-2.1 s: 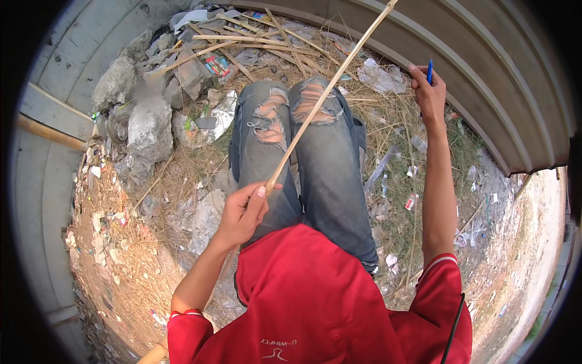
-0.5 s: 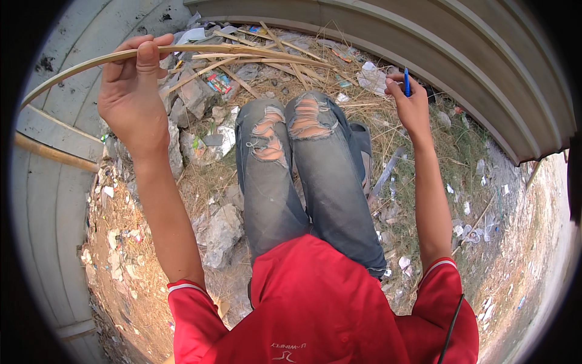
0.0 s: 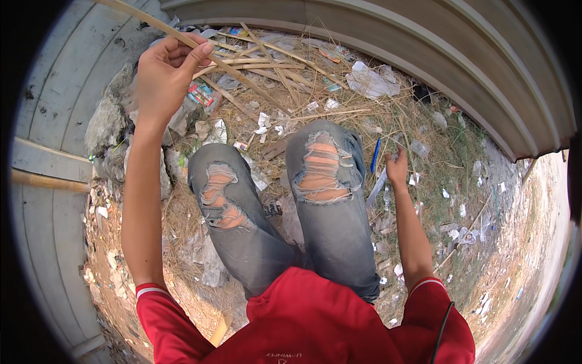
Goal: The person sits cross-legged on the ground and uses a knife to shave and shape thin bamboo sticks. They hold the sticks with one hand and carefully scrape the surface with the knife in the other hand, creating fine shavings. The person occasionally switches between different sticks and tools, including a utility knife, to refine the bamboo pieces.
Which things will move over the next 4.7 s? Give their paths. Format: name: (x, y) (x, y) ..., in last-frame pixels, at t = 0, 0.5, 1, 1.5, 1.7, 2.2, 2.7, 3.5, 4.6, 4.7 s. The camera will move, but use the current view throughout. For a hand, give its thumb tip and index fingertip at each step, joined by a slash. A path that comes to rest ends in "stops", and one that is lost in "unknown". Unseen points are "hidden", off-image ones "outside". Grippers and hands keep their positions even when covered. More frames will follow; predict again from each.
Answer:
long thin bamboo strip: (200, 48) (257, 54) (243, 57) (238, 52) (231, 55) (228, 58) (228, 65) (231, 48) (229, 55) (221, 54)
long machete with wrapped handle: hidden hidden (451, 166) (318, 130) (286, 144) (305, 162) (299, 157) (287, 155) (291, 112) (290, 152)
left hand: (209, 46)/(206, 41) (273, 84)/(269, 80) (265, 92)/(261, 90) (263, 90)/(259, 89) (257, 92)/(256, 90) (255, 90)/(253, 89) (258, 94)/(257, 93) (246, 71)/(245, 69) (245, 75)/(244, 72) (240, 71)/(237, 68)
right hand: (386, 153)/(399, 146) (382, 206)/(391, 202) (469, 207)/(474, 208) (328, 159)/(333, 146) (295, 175)/(298, 163) (309, 184)/(313, 176) (304, 185)/(307, 178) (294, 188)/(298, 179) (292, 176)/(298, 159) (291, 181)/(295, 174)

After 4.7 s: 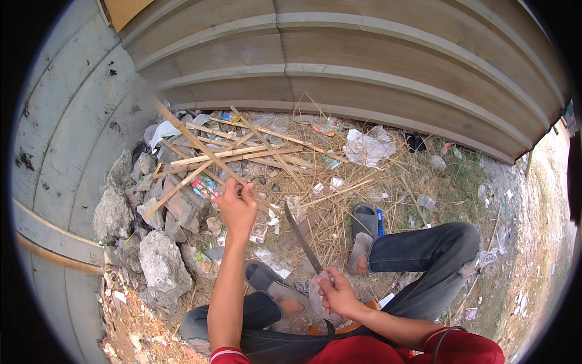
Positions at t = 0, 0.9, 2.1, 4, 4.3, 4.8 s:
long thin bamboo strip: (226, 168) (223, 169) (218, 189) (225, 182) (229, 181) (222, 185)
long machete with wrapped handle: (310, 255) (305, 242) (315, 247) (300, 265) (312, 245) (320, 242)
left hand: (248, 185)/(245, 183) (247, 189)/(243, 188) (242, 202)/(239, 199) (250, 200)/(247, 196) (251, 200)/(252, 197) (245, 205)/(251, 202)
right hand: (318, 281)/(318, 273) (324, 285)/(330, 266) (326, 285)/(329, 270) (311, 294)/(313, 279) (321, 286)/(325, 270) (326, 279)/(329, 264)

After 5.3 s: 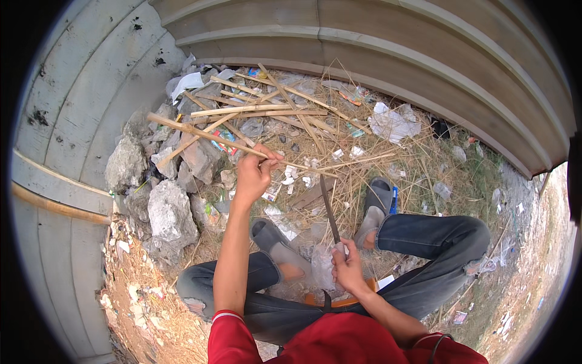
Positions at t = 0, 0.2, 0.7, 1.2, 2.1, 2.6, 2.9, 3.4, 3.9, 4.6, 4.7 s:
long thin bamboo strip: (241, 147) (238, 142) (250, 131) (249, 132) (237, 135) (247, 127) (237, 132) (232, 145) (244, 139) (251, 140) (251, 139)
long machete with wrapped handle: (333, 223) (320, 220) (361, 201) (337, 215) (326, 202) (340, 176) (339, 210) (334, 213) (336, 208) (325, 200) (320, 207)
left hand: (268, 159)/(272, 158) (266, 154)/(268, 150) (270, 153)/(271, 150) (269, 152)/(269, 147) (242, 144)/(258, 153) (256, 141)/(268, 147) (248, 146)/(259, 151) (247, 152)/(259, 156) (262, 149)/(279, 157) stops
right hand: (332, 254)/(336, 244) (326, 256)/(331, 239) (360, 241)/(368, 224) (338, 249)/(344, 235) (328, 239)/(334, 223) (336, 236)/(347, 211) (341, 238)/(346, 227) (336, 238)/(341, 228) (337, 239)/(342, 226) (331, 245)/(336, 227) (324, 250)/(330, 232)

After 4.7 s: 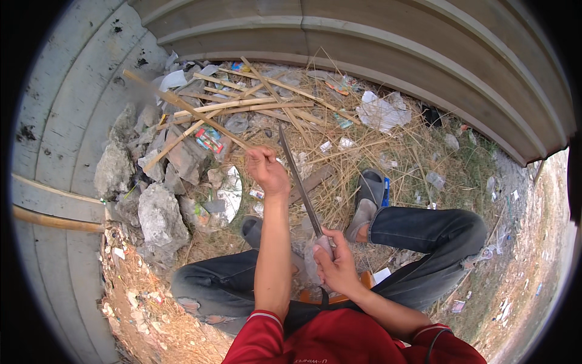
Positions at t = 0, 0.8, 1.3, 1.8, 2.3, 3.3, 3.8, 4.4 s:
long thin bamboo strip: (232, 138) (222, 140) (220, 143) (233, 135) (233, 139) (226, 142) (221, 145) (209, 166)
long machete with wrapped handle: (308, 206) (336, 176) (351, 174) (348, 177) (348, 177) (309, 209) (310, 208) (313, 221)
left hand: (246, 152)/(265, 155) (232, 146)/(253, 149) (229, 143)/(254, 159) (260, 135)/(262, 162) (263, 142)/(256, 167) (256, 144)/(256, 168) (239, 145)/(250, 165) (218, 163)/(238, 174)
right hand: (315, 250)/(320, 232) (322, 239)/(333, 221) (339, 243)/(353, 219) (346, 224)/(352, 211) (347, 231)/(349, 222) (314, 260)/(321, 247) (311, 252)/(317, 244) (310, 245)/(314, 243)

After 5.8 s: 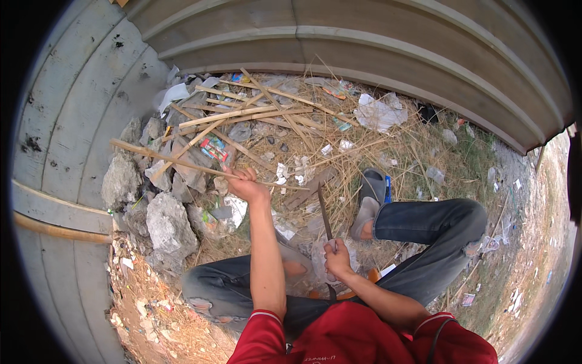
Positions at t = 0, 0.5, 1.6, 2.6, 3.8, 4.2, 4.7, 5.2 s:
long thin bamboo strip: (218, 173) (217, 161) (222, 153) (230, 144) (224, 140) (228, 149) (226, 150) (235, 139)
long machete with wrapped handle: (326, 221) (317, 211) (327, 209) (347, 202) (359, 157) (328, 196) (320, 214) (315, 207)
left hand: (218, 170)/(239, 181) (232, 167)/(255, 169) (250, 154)/(266, 164) (248, 147)/(266, 157) (239, 149)/(258, 159) (249, 151)/(264, 163) (244, 152)/(261, 165) (249, 151)/(264, 166)
right hand: (324, 245)/(328, 243) (321, 246)/(325, 240) (335, 239)/(339, 232) (347, 234)/(351, 229) (355, 219)/(360, 206) (330, 239)/(335, 232) (322, 247)/(326, 243) (324, 236)/(328, 232)

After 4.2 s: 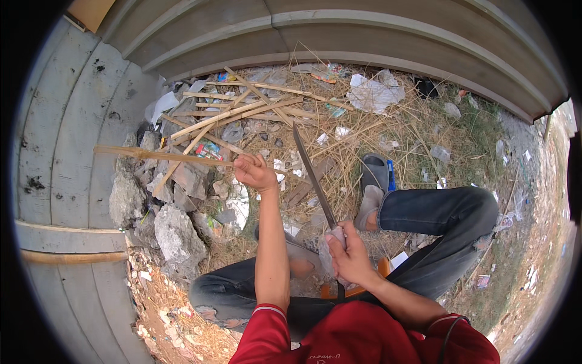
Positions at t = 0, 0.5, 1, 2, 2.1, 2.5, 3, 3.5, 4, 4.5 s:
long thin bamboo strip: (211, 162) (209, 163) (217, 150) (206, 176) (202, 180) (206, 194) (204, 214) (258, 200) (225, 210) (260, 221)
blue utility knife: (391, 175) (391, 175) (391, 175) (391, 175) (391, 175) (391, 175) (391, 175) (391, 175) (360, 96) (261, 125)
long machete with wrapped handle: (321, 196) (319, 211) (312, 205) (306, 250) (317, 235) (405, 165) (427, 160) hidden hidden hidden
left hand: (232, 161)/(251, 169) (227, 162)/(248, 171) (231, 161)/(251, 172) (219, 175)/(239, 181) (214, 179)/(236, 184) (205, 191)/(220, 187) (216, 201)/(224, 202) (211, 251)/(221, 238) (201, 281)/(207, 250) (293, 355)/(288, 305)
right hand: (328, 241)/(333, 233) (325, 245)/(328, 240) (324, 235)/(328, 229) (310, 258)/(316, 248) (317, 250)/(323, 243) (415, 183)/(413, 170) (441, 194)/(444, 186) (409, 199)/(412, 196) (348, 98)/(345, 81) (226, 140)/(237, 137)

